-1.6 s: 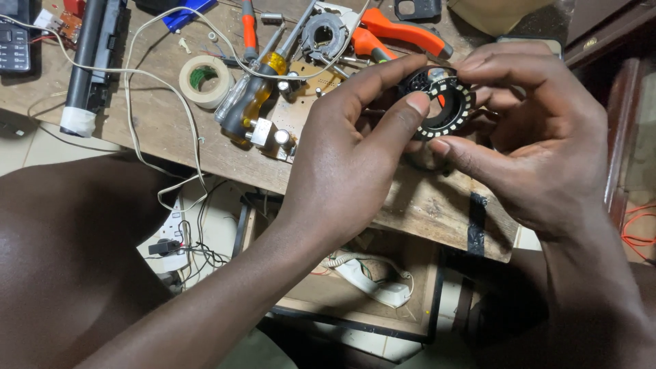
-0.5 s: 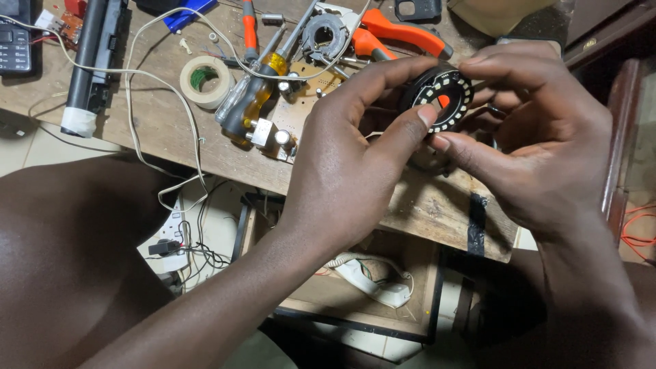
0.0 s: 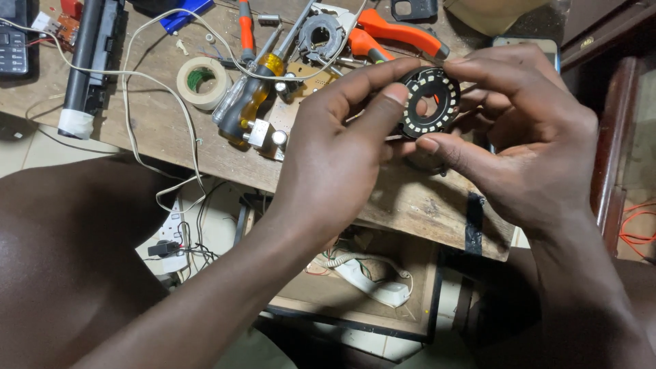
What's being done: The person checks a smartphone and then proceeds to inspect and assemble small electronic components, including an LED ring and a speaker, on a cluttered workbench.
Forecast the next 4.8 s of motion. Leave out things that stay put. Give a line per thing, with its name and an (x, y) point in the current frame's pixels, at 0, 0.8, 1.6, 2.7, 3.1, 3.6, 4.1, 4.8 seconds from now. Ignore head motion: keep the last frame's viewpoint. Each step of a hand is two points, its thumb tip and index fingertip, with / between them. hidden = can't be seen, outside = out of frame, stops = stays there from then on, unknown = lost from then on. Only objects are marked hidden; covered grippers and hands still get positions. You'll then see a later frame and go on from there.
LED ring circuit board: (430, 103) (430, 99) (443, 96) (510, 54) (489, 70) (455, 81) (437, 81) (449, 72)
round black perforated plastic housing: (426, 99) (426, 98) (416, 99) (340, 103) (358, 102) (368, 101) (375, 100) (381, 92)
left hand: (404, 92)/(422, 64) (397, 94)/(414, 68) (390, 78)/(413, 61) (329, 19)/(342, 66) (288, 22)/(397, 24) (277, 35)/(386, 53) (286, 22)/(395, 40) (355, 61)/(381, 50)
right hand: (421, 139)/(454, 63) (424, 138)/(458, 63) (452, 129)/(463, 69) (561, 74)/(497, 72) (532, 102)/(489, 73) (467, 122)/(478, 62) (436, 120)/(458, 83) (449, 107)/(463, 77)

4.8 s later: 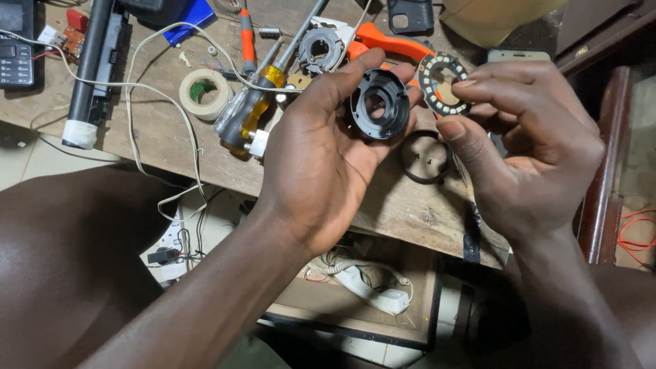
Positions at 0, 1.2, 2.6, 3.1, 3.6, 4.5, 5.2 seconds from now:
LED ring circuit board: (446, 85) (537, 42) (421, 97) (506, 55) (485, 74) (458, 98) (438, 101)
round black perforated plastic housing: (379, 105) (440, 107) (401, 83) (400, 79) (398, 76) (434, 83) (434, 98)
left hand: (354, 75)/(380, 63) (427, 130)/(442, 102) (376, 94)/(383, 66) (376, 97)/(372, 58) (381, 88)/(366, 62) (421, 110)/(417, 87) (409, 102)/(406, 85)
right hand: (446, 119)/(460, 90) (576, 82)/(525, 60) (416, 131)/(446, 82) (537, 74)/(494, 71) (535, 84)/(477, 93) (500, 94)/(450, 111) (472, 110)/(479, 94)

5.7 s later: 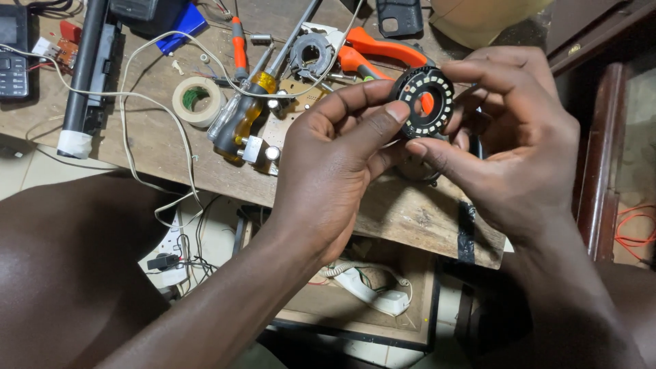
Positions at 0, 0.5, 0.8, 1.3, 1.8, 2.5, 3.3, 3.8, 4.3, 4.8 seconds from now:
LED ring circuit board: (427, 104) (439, 104) (439, 100) (443, 99) (437, 101) (432, 103) (426, 108) (426, 111) stops
round black perforated plastic housing: (420, 99) (424, 100) (424, 97) (423, 94) (423, 97) (423, 99) (419, 111) (419, 117) stops
left hand: (400, 110)/(396, 85) (394, 103)/(400, 84) (393, 101)/(402, 81) (393, 105)/(400, 77) (399, 104)/(406, 83) (401, 105)/(409, 82) (397, 100)/(407, 93) (398, 99)/(411, 99) stops
right hand: (404, 142)/(447, 67) (417, 143)/(467, 70) (419, 138)/(465, 66) (424, 134)/(466, 63) (419, 139)/(462, 64) (416, 143)/(452, 67) (426, 147)/(438, 76) (435, 149)/(435, 82) (452, 130)/(438, 85) (445, 136)/(437, 87)

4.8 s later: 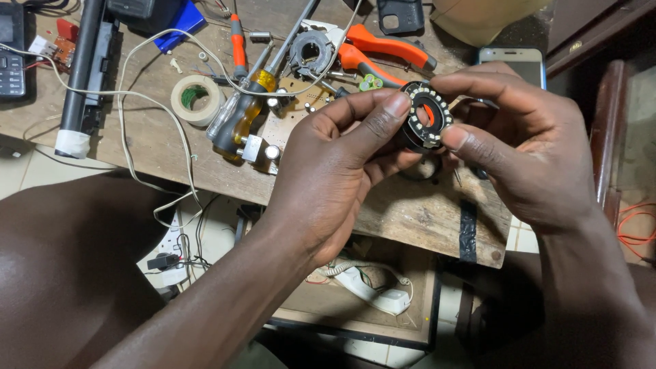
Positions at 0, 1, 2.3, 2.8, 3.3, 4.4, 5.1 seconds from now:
LED ring circuit board: (425, 115) (427, 111) (331, 14) (238, 7) (167, 2) (436, 133) (438, 137)
round black perforated plastic housing: (421, 119) (419, 114) (315, 21) (218, 13) (143, 6) (433, 133) (435, 135)
left hand: (401, 103)/(410, 99) (387, 101)/(404, 99) (289, 15)/(277, 10) unknown
right hand: (448, 135)/(439, 86) (427, 141)/(436, 118) (458, 109)/(472, 77) (433, 137)/(442, 127) (408, 160)/(411, 146) (461, 138)/(460, 104) (465, 140)/(463, 103)

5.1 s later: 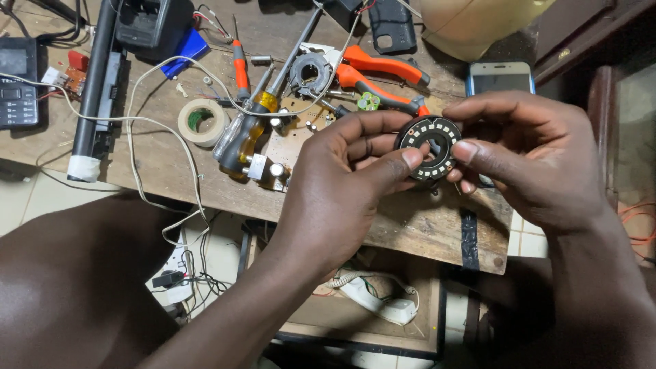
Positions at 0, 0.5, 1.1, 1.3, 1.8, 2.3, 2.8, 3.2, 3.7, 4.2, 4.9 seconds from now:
LED ring circuit board: (430, 149) (427, 148) (426, 149) (426, 149) (426, 152) (428, 152) (427, 146) (428, 149) (411, 132) stops
round black perforated plastic housing: (427, 148) (425, 147) (424, 148) (424, 148) (424, 151) (420, 150) (419, 144) (421, 147) (409, 132) stops
left hand: (421, 154)/(418, 127) (421, 149)/(416, 127) (419, 149)/(414, 126) (419, 150)/(414, 129) (414, 157)/(416, 127) (422, 163)/(416, 128) (423, 165)/(419, 116) (429, 155)/(424, 115) (400, 137)/(401, 105) (392, 133)/(403, 102) (389, 135)/(400, 102)
right hand: (456, 150)/(453, 115) (454, 150)/(449, 115) (453, 148)/(447, 115) (452, 148)/(448, 115) (447, 157)/(446, 119) (445, 152)/(443, 120) (446, 144)/(447, 116) (443, 139)/(442, 113) (427, 160)/(428, 126) (425, 162)/(428, 140) (419, 166)/(421, 146)

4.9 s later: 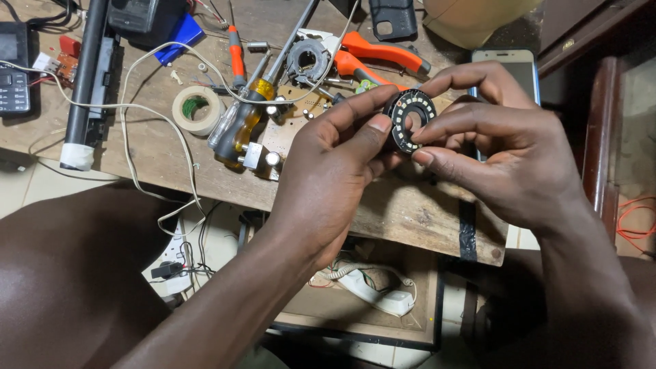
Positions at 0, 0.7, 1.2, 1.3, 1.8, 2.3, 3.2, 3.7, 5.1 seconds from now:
LED ring circuit board: (413, 121) (402, 117) (396, 119) (396, 118) (355, 80) (331, 64) (329, 65) (329, 68) (338, 79)
round black perforated plastic housing: (411, 119) (402, 115) (402, 116) (402, 115) (360, 80) (339, 63) (337, 63) (338, 66) (348, 77)
left hand: (388, 122)/(399, 89) (392, 126)/(389, 90) (397, 119)/(390, 90) (398, 120)/(390, 87) (352, 92)/(337, 59) (329, 66)/(316, 33) (324, 70)/(314, 34) (324, 72)/(316, 37) (333, 78)/(327, 45)
right hand: (418, 155)/(420, 135) (399, 153)/(404, 124) (410, 145)/(404, 130) (409, 144)/(403, 128) (517, 90)/(544, 52) (513, 105)/(544, 56) (515, 168)/(552, 43) (519, 167)/(552, 44) (536, 159)/(526, 89)

